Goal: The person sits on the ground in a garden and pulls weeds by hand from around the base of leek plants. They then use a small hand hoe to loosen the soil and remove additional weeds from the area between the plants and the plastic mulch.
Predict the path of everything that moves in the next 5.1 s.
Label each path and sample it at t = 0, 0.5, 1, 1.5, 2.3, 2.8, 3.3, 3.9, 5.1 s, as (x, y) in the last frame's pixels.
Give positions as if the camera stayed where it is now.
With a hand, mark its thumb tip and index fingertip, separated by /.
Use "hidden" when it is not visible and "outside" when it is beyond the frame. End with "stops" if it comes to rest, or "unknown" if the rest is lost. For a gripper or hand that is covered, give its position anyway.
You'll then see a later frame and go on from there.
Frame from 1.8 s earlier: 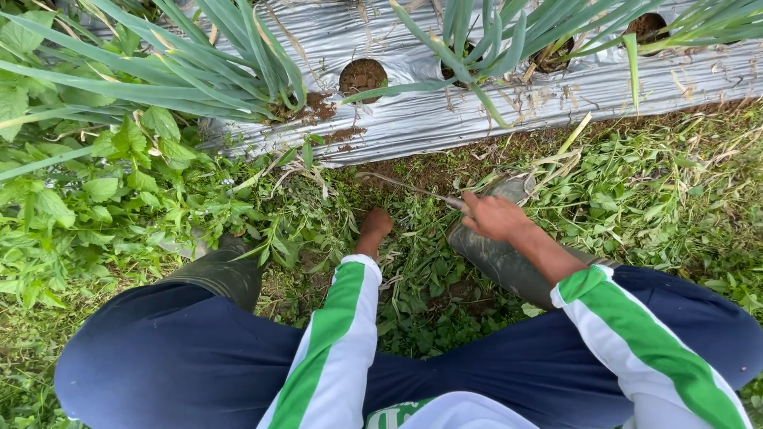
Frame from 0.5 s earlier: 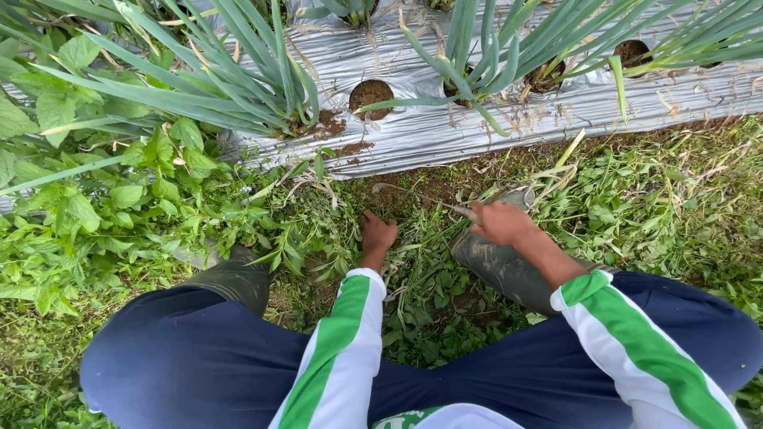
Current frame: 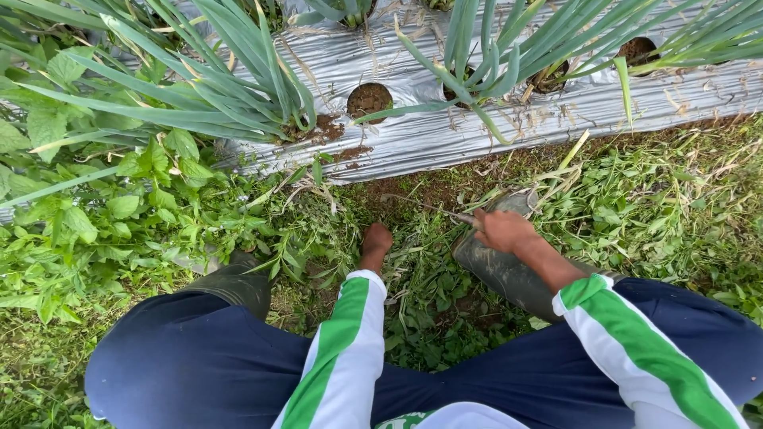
small curved hand sickle: (441, 211) (428, 209) (434, 217) (434, 204) (457, 197) (478, 199) (443, 202) (431, 210) (433, 220)
left hand: (386, 229)/(384, 230) (380, 208)/(370, 217) (389, 217)/(392, 234) (386, 216)/(386, 224) (406, 232)/(408, 245) (417, 218)/(393, 215) (410, 237)/(403, 235) (393, 261)/(386, 265) (365, 231)/(354, 187)
right hand: (477, 236)/(477, 217) (465, 234)/(465, 214) (470, 239)/(469, 220) (472, 235)/(472, 215) (500, 224)/(498, 206) (519, 230)/(519, 209) (485, 226)/(477, 202) (468, 237)/(461, 210) (494, 268)/(493, 262)

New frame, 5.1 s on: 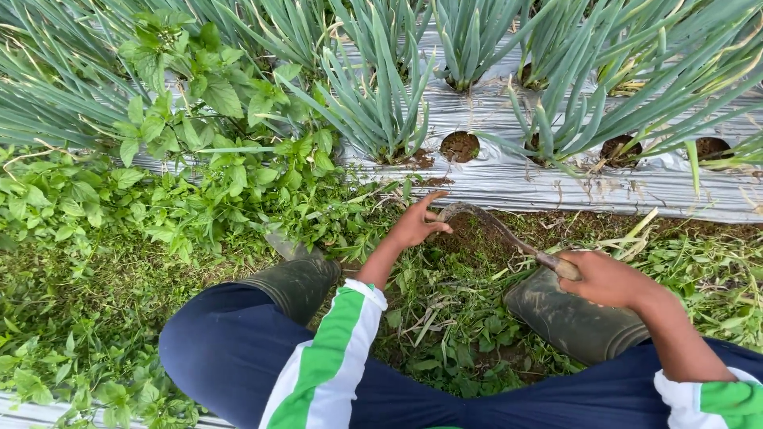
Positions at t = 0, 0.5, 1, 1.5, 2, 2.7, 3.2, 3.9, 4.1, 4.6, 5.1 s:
small curved hand sickle: (507, 234) (512, 234) (514, 233) (517, 233) (523, 231) (538, 221) (545, 220) (468, 205) (456, 222) (455, 236) (458, 237)
left hand: (447, 227)/(445, 193) (455, 234)/(444, 201) (456, 236)/(446, 205) (447, 234)/(438, 207) (448, 238)/(439, 211) (445, 283)/(454, 271) (454, 251)/(466, 233) (390, 232)/(387, 225) (402, 227)/(384, 212) (395, 238)/(388, 227) (397, 244)/(388, 221)
right hand: (557, 284)/(556, 281) (552, 275)/(572, 280) (554, 272)/(572, 279) (561, 274)/(577, 278) (567, 272)/(581, 274) (566, 264)/(591, 269) (570, 262)/(594, 271) (495, 251)/(503, 245) (483, 262)/(488, 247) (484, 272)/(491, 260) (491, 272)/(496, 258)

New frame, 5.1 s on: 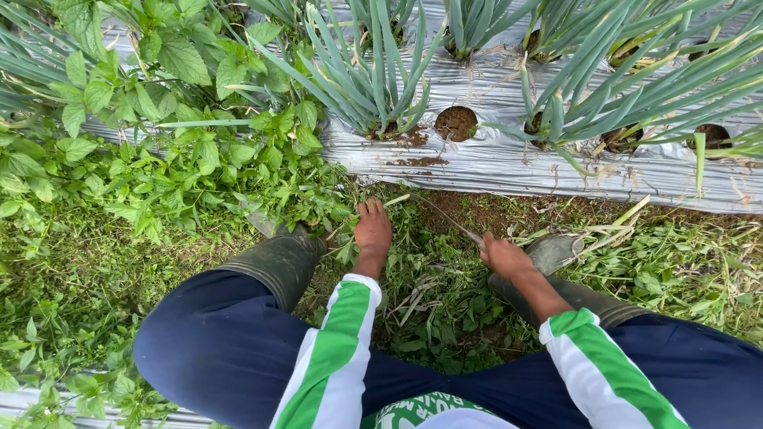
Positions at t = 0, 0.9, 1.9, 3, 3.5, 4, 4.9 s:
small curved hand sickle: (448, 218) (455, 201) (450, 192) (449, 221) (452, 209) (480, 217) (460, 232)
left hand: (385, 224)/(376, 199) (386, 217)/(393, 197) (375, 227)/(387, 206) (388, 227)/(384, 220) (386, 227)/(386, 219) (416, 213)/(384, 213) (397, 221)/(388, 228)
right hand: (480, 255)/(485, 241) (482, 246)/(487, 234) (464, 241)/(473, 226) (486, 256)/(488, 241) (483, 248)/(488, 229) (501, 249)/(509, 228) (495, 265)/(498, 243)

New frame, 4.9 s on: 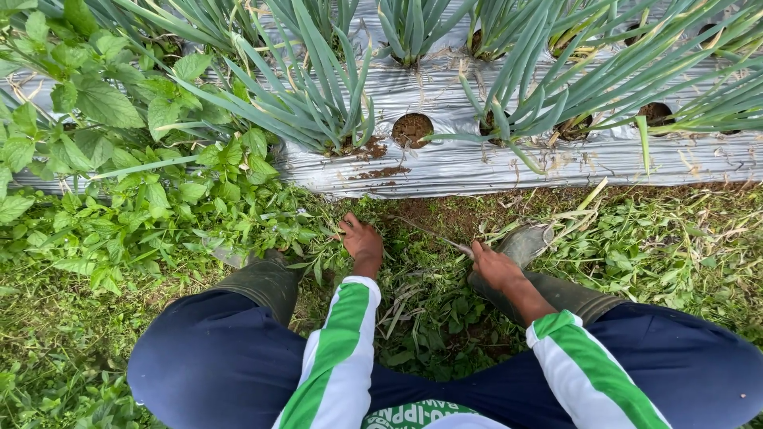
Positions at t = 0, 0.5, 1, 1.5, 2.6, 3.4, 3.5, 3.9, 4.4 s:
small curved hand sickle: (434, 235) (434, 241) (417, 209) (422, 190) (412, 214) (416, 231) (415, 236) (416, 210) (423, 188)
left hand: (370, 232)/(361, 240) (366, 239)/(358, 245) (365, 241)/(359, 241) (365, 244)/(361, 244) (373, 249)/(366, 253) (379, 258)/(369, 259) (380, 258)/(367, 260) (374, 235)/(361, 244) (366, 221)/(361, 213)
right hand: (473, 263)/(473, 241) (475, 264)/(472, 246) (449, 246)/(451, 224) (454, 231)/(453, 218) (445, 250)/(449, 227) (452, 267)/(452, 245) (456, 272)/(454, 250) (447, 254)/(451, 236) (452, 248)/(459, 230)

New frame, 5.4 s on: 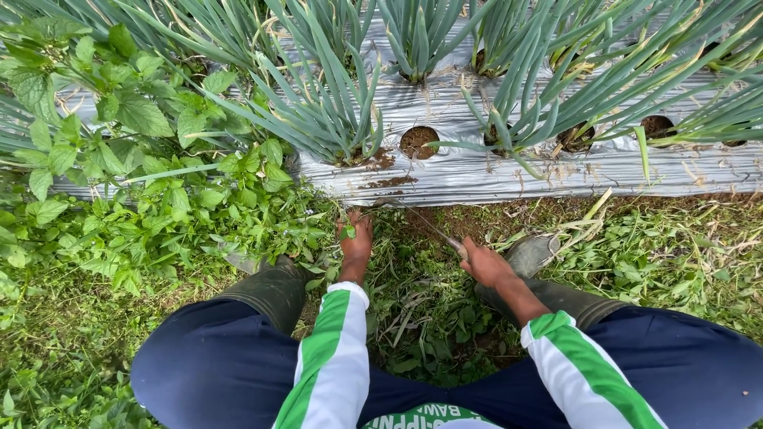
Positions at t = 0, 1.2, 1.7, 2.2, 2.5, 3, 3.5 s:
small curved hand sickle: (430, 224) (418, 221) (419, 225) (424, 239) (416, 219) (414, 207) (421, 210)
left hand: (353, 218)/(350, 215) (359, 235)/(356, 231) (364, 224)/(359, 225) (364, 225)/(360, 222) (364, 226)/(360, 224) (366, 226)/(356, 227) (370, 233)/(362, 235)
right hand: (461, 264)/(463, 246) (451, 258)/(454, 240) (451, 262)/(454, 240) (463, 269)/(462, 249) (445, 259)/(450, 245) (442, 254)/(449, 243) (453, 258)/(456, 248)

